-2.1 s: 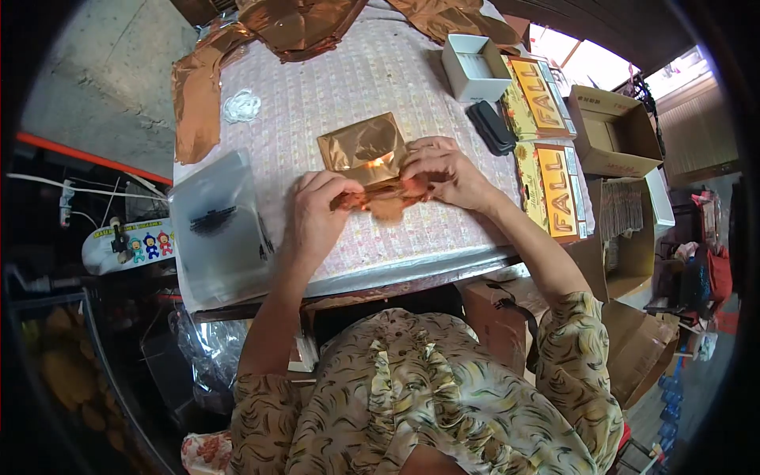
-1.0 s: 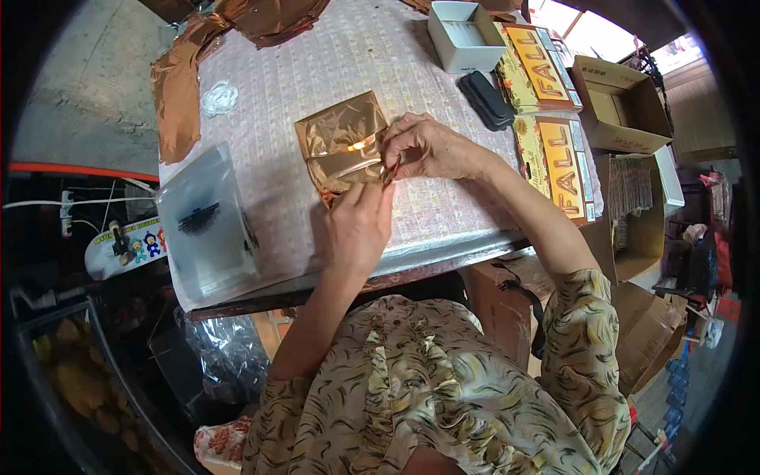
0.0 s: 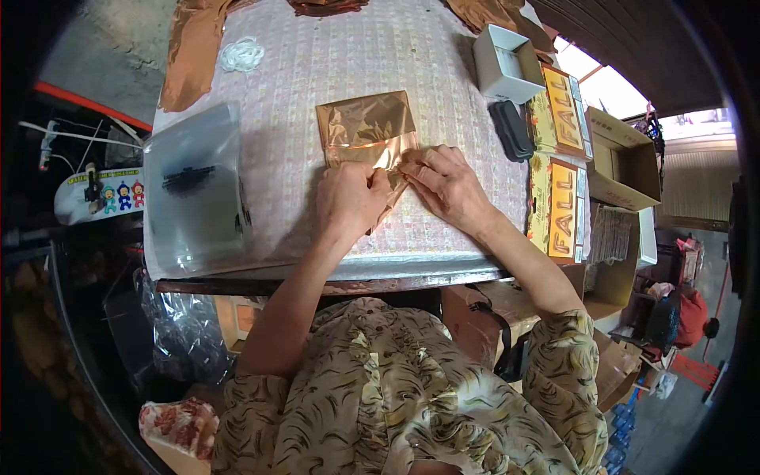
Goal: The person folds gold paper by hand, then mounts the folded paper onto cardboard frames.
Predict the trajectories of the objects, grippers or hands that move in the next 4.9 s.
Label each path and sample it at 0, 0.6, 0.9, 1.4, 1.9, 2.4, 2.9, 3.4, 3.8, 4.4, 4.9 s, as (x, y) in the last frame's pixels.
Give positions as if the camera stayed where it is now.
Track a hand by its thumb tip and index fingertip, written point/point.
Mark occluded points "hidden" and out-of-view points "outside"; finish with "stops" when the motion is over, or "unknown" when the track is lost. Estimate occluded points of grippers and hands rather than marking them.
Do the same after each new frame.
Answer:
folded gold foil sheet: (368, 140) (367, 140) (368, 133) (376, 141) (376, 142) (380, 144) (381, 142) (379, 142) (379, 142) (386, 139) (398, 145)
left hand: (379, 171)/(366, 187) (383, 179)/(369, 186) (394, 194)/(386, 164) (380, 158)/(363, 153) (350, 167)/(352, 137) (370, 168)/(378, 125) (369, 168)/(378, 122) (373, 169)/(377, 123) (369, 169)/(376, 121) (349, 172)/(348, 166) (354, 169)/(366, 154)
right hand: (412, 183)/(404, 167) (408, 183)/(400, 164) (408, 180)/(402, 163) (406, 169)/(415, 166) (408, 169)/(414, 167) (417, 177)/(426, 177) (384, 197)/(409, 139) (393, 176)/(389, 143) (392, 184)/(389, 155) (380, 186)/(391, 161) (375, 174)/(383, 157)

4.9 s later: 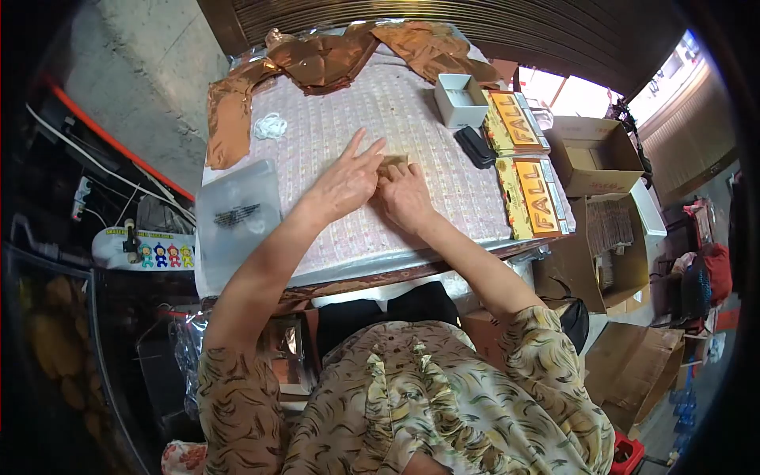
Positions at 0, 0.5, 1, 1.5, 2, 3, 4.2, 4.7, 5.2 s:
folded gold foil sheet: (389, 169) (373, 196) (387, 215) (393, 195) (512, 207) (606, 212) (486, 153) (466, 155) (486, 161)
cardboard backing card with hang slot: (514, 122) (514, 122) (514, 122) (514, 122) (514, 122) (547, 92) (375, 183) stops
left hand: (362, 187)/(369, 178) (349, 185)/(359, 176) (367, 203)/(376, 200) (370, 188)/(375, 184) (445, 184)/(448, 183) (519, 80)/(518, 74) (265, 108)/(262, 106) (263, 133)/(253, 141) (248, 127)/(246, 135)
right hand: (378, 194)/(382, 182) (399, 198)/(393, 210) (423, 177)/(419, 187) (428, 196)/(424, 195) (540, 212)/(533, 210) (608, 226)/(602, 203) (501, 164)/(499, 159) (485, 155)/(482, 159) (502, 166)/(493, 161)

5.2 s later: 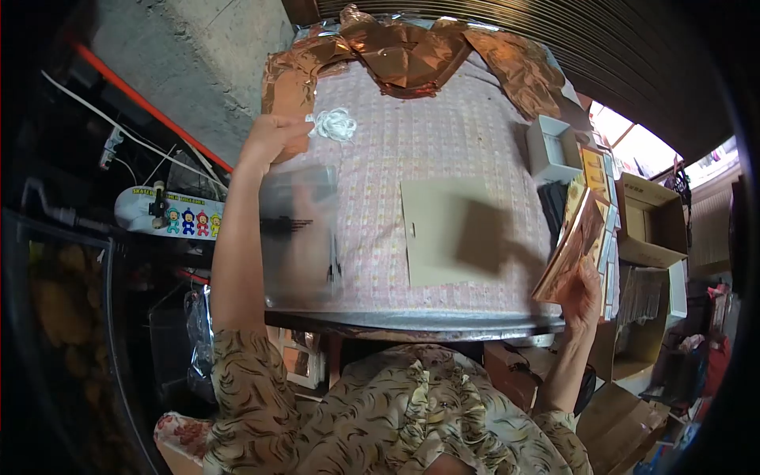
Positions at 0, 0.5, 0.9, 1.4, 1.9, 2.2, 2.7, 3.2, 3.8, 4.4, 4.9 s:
folded gold foil sheet: (571, 247) (585, 273) (582, 275) (571, 264) (567, 262) (566, 261) (567, 260) (559, 266) stops
cardboard backing card with hang slot: (451, 232) (451, 232) (451, 232) (451, 232) (451, 232) (451, 232) (451, 232) (446, 248) (452, 251) stops
small white string coil: (309, 122) (471, 237) (467, 245) (467, 245) (467, 245) (467, 245) (467, 245) (467, 245) (467, 245) (467, 245) (460, 254)
left hand: (312, 127)/(307, 134) (455, 233)/(452, 229) (394, 189)/(395, 183) (379, 161)/(382, 157) (345, 140)/(343, 120) (401, 174)/(406, 167) (411, 200)/(406, 181) (441, 282)/(429, 223) (406, 181)/(409, 178) (383, 163)/(383, 156) (437, 233)/(443, 230)
right hand: (584, 261)/(577, 247) (590, 288)/(591, 280) (592, 291)/(591, 287) (584, 289)/(583, 273) (579, 278)/(577, 268) (579, 283)/(578, 268) (577, 282)/(578, 267) (573, 288)/(571, 271) (572, 282)/(567, 281) stops

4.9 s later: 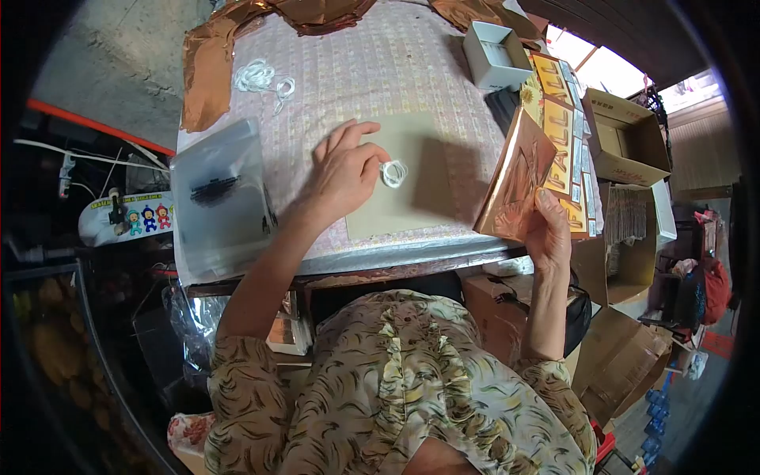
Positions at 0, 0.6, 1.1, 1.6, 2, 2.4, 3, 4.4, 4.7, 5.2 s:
folded gold foil sheet: (515, 176) (453, 169) (397, 170) stops
left hand: (368, 157)/(375, 153) (377, 205)/(344, 146) (373, 237)/(327, 158) (416, 189)/(406, 126) (420, 192)/(409, 129) (422, 190)/(407, 128) (422, 188)/(405, 126) (421, 190)/(416, 136) stops
right hand: (540, 192)/(536, 192) (491, 170)/(483, 170) (424, 159)/(423, 166) (421, 157)/(422, 168) (430, 138)/(441, 139) (435, 145)/(449, 143) (441, 163)/(454, 165) (506, 43)/(507, 43) (505, 81)/(493, 66) (436, 237)/(438, 230)

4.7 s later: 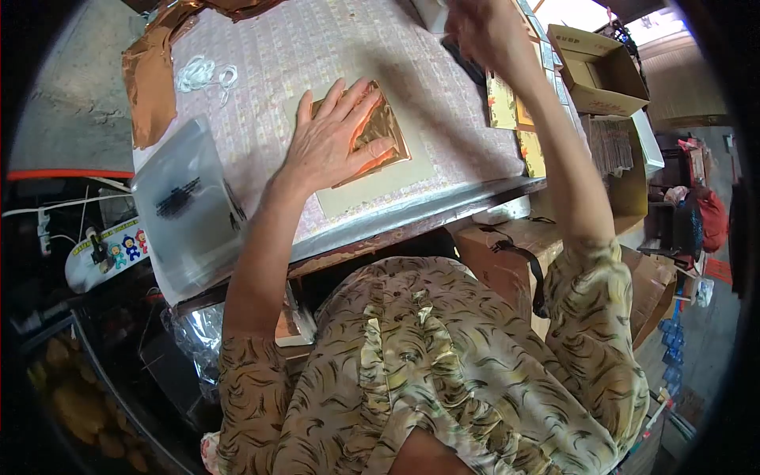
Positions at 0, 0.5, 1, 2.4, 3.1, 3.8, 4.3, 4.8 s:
left hand: (390, 149)/(375, 93) (388, 149)/(373, 92) (386, 147)/(375, 91) (396, 162)/(375, 92) (395, 169)/(376, 92) (396, 171)/(373, 88) (393, 170)/(363, 83) (396, 169)/(359, 80)
right hand: (459, 16)/(443, 4) (415, 194)/(415, 187) (413, 195)/(415, 188) (404, 190)/(407, 187) (409, 188)/(412, 184) (453, 8)/(465, 6) (391, 108)/(412, 106) (384, 122)/(389, 125)

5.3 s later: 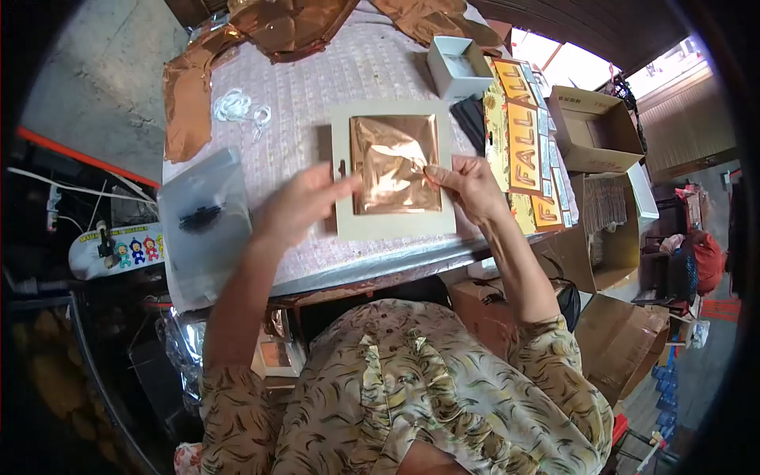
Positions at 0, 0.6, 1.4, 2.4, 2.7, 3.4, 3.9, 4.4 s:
folded gold foil sheet: (395, 164) (449, 223) (594, 230) (507, 178) (475, 194) (502, 211) (506, 216) (462, 233)
cardboard backing card with hang slot: (393, 170) (444, 225) (589, 228) (500, 179) (470, 197) (487, 214) (491, 218) (456, 234)
yellow FALL printed card: (519, 142) (519, 142) (544, 131) (518, 89) stops
left hand: (349, 183)/(353, 177) (421, 256)/(425, 239) (522, 138)/(541, 129) outside outside (467, 201)/(472, 197) (472, 208)/(476, 205) (461, 56)/(457, 57)
right hand: (430, 171)/(426, 177) (486, 231)/(479, 231) (603, 250)/(596, 246) (534, 201)/(528, 202) (507, 211)/(500, 211) (520, 225)/(507, 218) (528, 224)/(517, 216) (499, 234)/(493, 230)

